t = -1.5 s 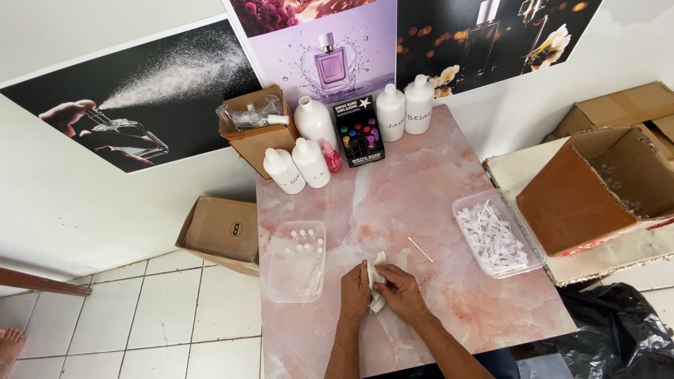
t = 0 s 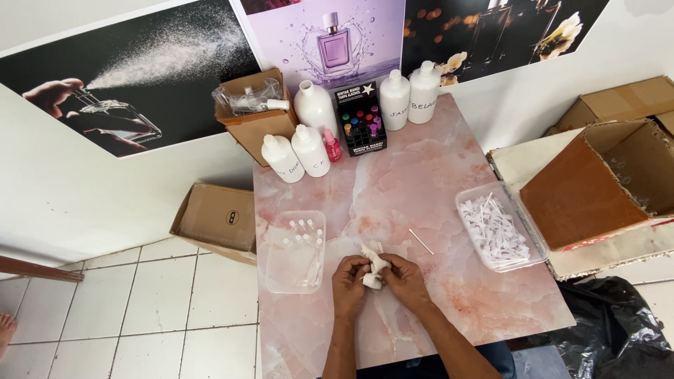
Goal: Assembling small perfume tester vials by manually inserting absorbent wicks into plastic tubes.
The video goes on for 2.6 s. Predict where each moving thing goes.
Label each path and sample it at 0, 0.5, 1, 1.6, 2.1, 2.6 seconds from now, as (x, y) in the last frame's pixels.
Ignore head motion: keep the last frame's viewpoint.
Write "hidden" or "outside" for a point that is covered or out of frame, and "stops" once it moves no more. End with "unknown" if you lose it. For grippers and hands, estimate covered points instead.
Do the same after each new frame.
crumpled white tissue: (374, 265) (377, 268) (370, 269) (370, 280) stops

